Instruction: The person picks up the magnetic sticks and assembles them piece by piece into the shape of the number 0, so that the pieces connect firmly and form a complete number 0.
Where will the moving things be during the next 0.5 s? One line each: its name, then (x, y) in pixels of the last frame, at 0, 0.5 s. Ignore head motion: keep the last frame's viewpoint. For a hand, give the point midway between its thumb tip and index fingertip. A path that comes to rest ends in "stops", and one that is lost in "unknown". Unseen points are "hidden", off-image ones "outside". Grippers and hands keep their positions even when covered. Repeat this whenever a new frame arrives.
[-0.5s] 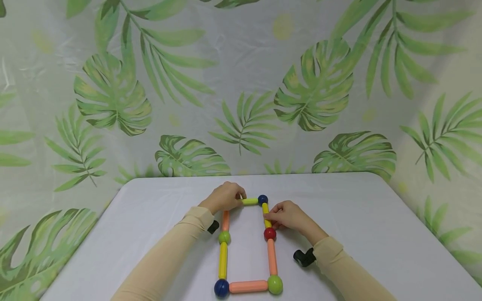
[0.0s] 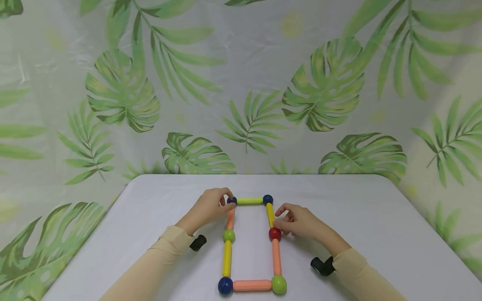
left hand: (239, 203) (238, 231)
right hand: (277, 220) (273, 231)

